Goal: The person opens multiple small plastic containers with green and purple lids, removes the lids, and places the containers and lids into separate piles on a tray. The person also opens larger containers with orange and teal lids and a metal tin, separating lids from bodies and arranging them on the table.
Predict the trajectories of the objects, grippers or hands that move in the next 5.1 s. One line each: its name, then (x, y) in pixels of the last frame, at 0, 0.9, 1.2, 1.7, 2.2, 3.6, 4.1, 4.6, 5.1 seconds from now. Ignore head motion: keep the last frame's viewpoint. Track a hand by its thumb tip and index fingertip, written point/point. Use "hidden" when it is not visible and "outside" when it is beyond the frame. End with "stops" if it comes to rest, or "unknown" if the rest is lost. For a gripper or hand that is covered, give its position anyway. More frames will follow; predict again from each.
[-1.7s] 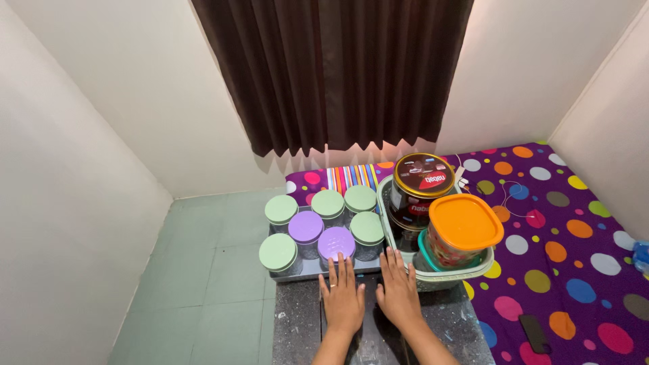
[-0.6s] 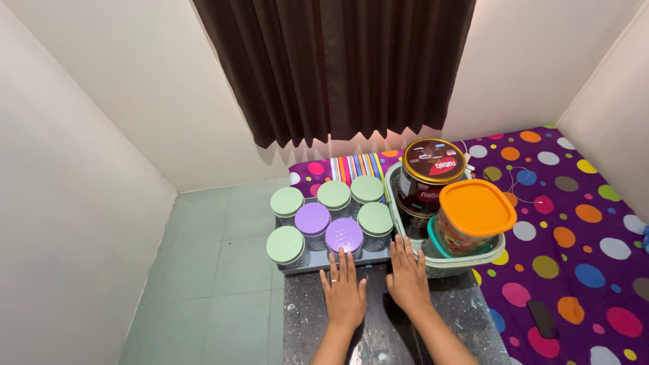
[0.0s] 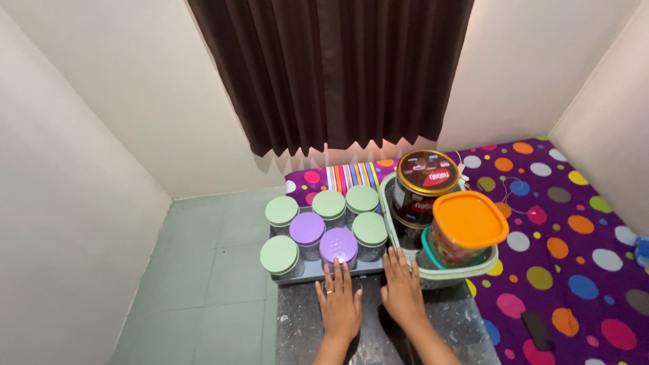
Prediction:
clear plastic jar: (285, 271) (285, 271) (285, 271) (273, 269) (303, 285) (332, 332) (342, 324) stops
green round lid: (279, 254) (279, 254) (279, 254) (269, 255) (300, 249) (348, 299) (354, 282) (354, 279) (354, 293)
left hand: (359, 291)/(343, 264) (343, 286)/(326, 261) (300, 273)/(267, 250) (287, 265)/(244, 249) (277, 256)/(302, 255) (329, 303)/(340, 276) (356, 318)/(342, 275) (357, 318)/(340, 275) (353, 324)/(339, 277)
right hand: (387, 287)/(387, 252) (378, 292)/(379, 263) (376, 285)/(379, 263) (375, 284)/(380, 269) (378, 275)/(382, 262) (355, 322)/(323, 272) (349, 287)/(356, 267) (345, 286)/(355, 262) (342, 292)/(348, 253)

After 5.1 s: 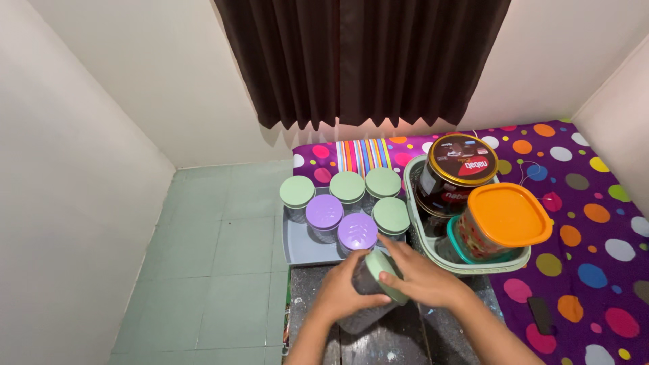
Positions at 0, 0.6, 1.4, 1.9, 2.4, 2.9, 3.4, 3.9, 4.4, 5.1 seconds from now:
clear plastic jar: (365, 300) (360, 326) (354, 325) (340, 313) (306, 260) (307, 259) (309, 283) stops
green round lid: (385, 276) (382, 292) (375, 287) (390, 269) (388, 308) (379, 300) (354, 288) (363, 281) (420, 288) (391, 278)
left hand: (382, 305)/(365, 257) (355, 285)/(371, 276) (354, 283)/(367, 273) (314, 286)/(348, 264) (322, 276)/(284, 246) (323, 276)/(281, 250) (326, 300)/(286, 276) (327, 301)/(286, 274) (325, 297)/(279, 272) (324, 297)/(279, 272)
right hand: (377, 276)/(379, 235) (382, 316)/(353, 276) (371, 299)/(357, 259) (399, 287)/(381, 241) (383, 317)/(396, 286) (379, 322)/(401, 303) (353, 313)/(372, 293) (362, 305)/(382, 292) (412, 311)/(438, 297) (386, 303)/(408, 287)

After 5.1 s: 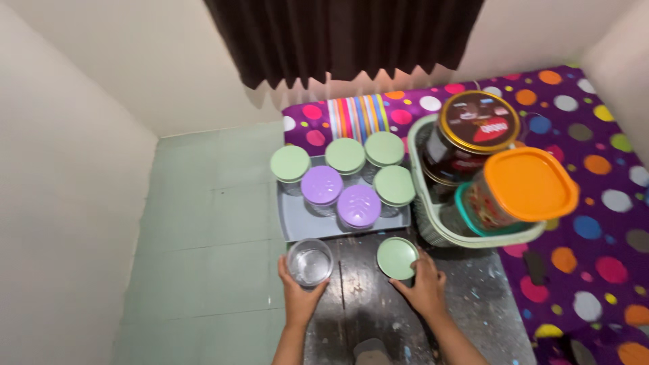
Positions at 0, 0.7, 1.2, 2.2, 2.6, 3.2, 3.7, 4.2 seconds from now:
green round lid: (398, 258) (404, 282) stops
clear plastic jar: (358, 224) (354, 226) (355, 225) (373, 296) (365, 298) (372, 304) (364, 303) (346, 300)
purple round lid: (359, 205) (358, 207) (368, 211) (389, 264) (376, 255) (390, 275) (386, 265) (408, 259)
left hand: (328, 280)/(279, 257) (326, 284)/(274, 258) (336, 274)/(290, 245) (373, 292)/(371, 246) (369, 294)/(364, 250) (375, 310)/(367, 256) (350, 301)/(360, 252) (338, 308)/(327, 251)
right hand: (392, 280)/(414, 263) (349, 232)/(346, 191) (363, 237)/(361, 194) (379, 257)/(364, 219) (363, 264)/(361, 238) (369, 267)/(367, 242) (384, 280)/(359, 232) (401, 274)/(430, 256)

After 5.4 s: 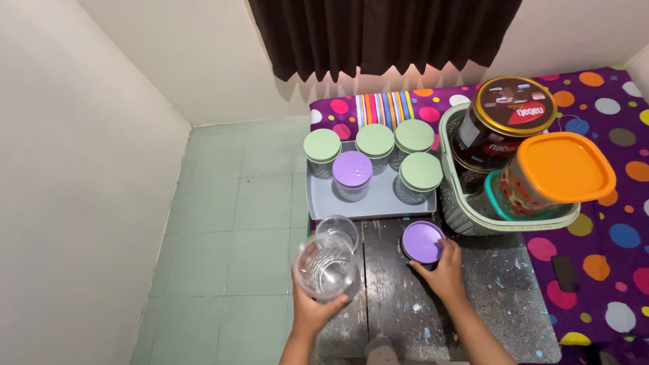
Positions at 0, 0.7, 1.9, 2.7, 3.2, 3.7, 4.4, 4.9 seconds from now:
clear plastic jar: (327, 269) (334, 286) (341, 285) stops
clear plastic jar: (352, 189) (352, 189) (352, 189) (340, 180) (343, 181) (371, 202) (391, 249) (380, 275)
purple round lid: (352, 168) (352, 168) (352, 168) (342, 163) (346, 158) (379, 167) (410, 214) (402, 232)
left hand: (348, 298)/(308, 253) (355, 307)/(312, 275) (353, 320)/(311, 275) (313, 219)/(307, 209) (326, 219)/(318, 206) (394, 216)/(355, 158) (406, 249)/(387, 197) (356, 236)/(410, 238)
right hand: (411, 262)/(442, 238) (413, 264)/(435, 245) (415, 264)/(449, 240) (326, 186)/(352, 151) (335, 180)/(360, 144) (374, 189)/(387, 153) (401, 217)/(399, 176) (399, 251)/(367, 209)

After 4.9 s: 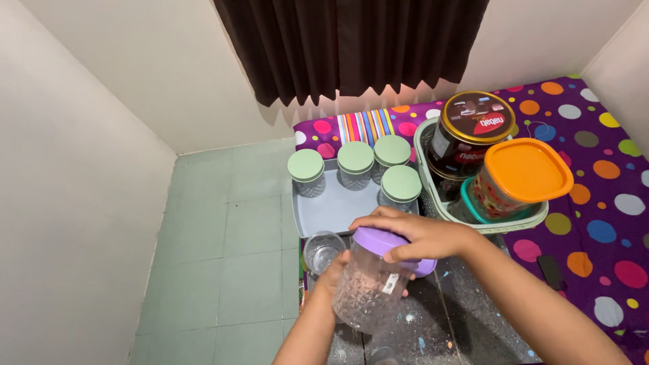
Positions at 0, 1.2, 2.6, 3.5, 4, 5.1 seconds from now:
clear plastic jar: (370, 288) (370, 276) (336, 353) (339, 341) stops
purple round lid: (385, 244) (413, 212) (415, 253) (414, 252) (390, 220) (326, 211)
left hand: (345, 252)/(398, 250) (353, 273)/(363, 227) outside/(303, 343) outside/(287, 351) (309, 259)/(301, 242) (320, 206)/(305, 212)
right hand: (387, 263)/(354, 225) (405, 210)/(404, 181) (403, 274)/(433, 245) (404, 274)/(433, 242) (383, 246)/(408, 208) (339, 232)/(332, 201)

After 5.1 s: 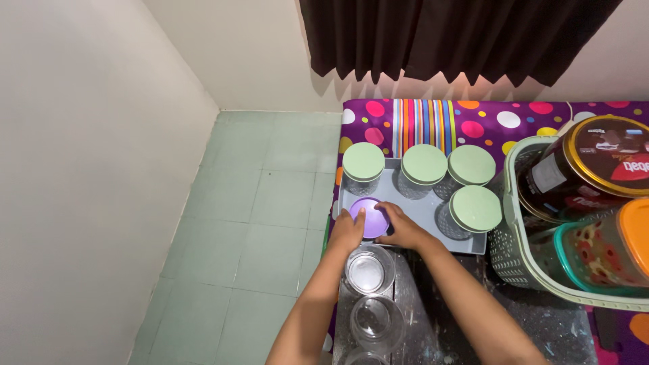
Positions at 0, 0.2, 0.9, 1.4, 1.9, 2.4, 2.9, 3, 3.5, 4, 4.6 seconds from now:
clear plastic jar: (362, 184) (362, 184) (359, 182) (378, 186) (471, 339) outside outside outside outside outside (496, 352)
green round lid: (363, 161) (363, 161) (361, 161) (397, 170) (509, 327) outside outside outside outside outside (628, 331)
left hand: (363, 210)/(343, 211) (357, 214)/(342, 212) (367, 206)/(343, 188) (398, 210)/(359, 152) outside/(448, 269) outside/(507, 349) outside/(484, 346) outside/(487, 343) outside/(472, 309) outside/(472, 305) outside/(462, 311)
right hand: (379, 244)/(377, 206) (385, 236)/(386, 206) (352, 185)/(363, 143) (383, 197)/(400, 142) (475, 345)/(493, 268) outside outside outside (509, 364)/(486, 300) outside/(507, 311) outside/(634, 269)

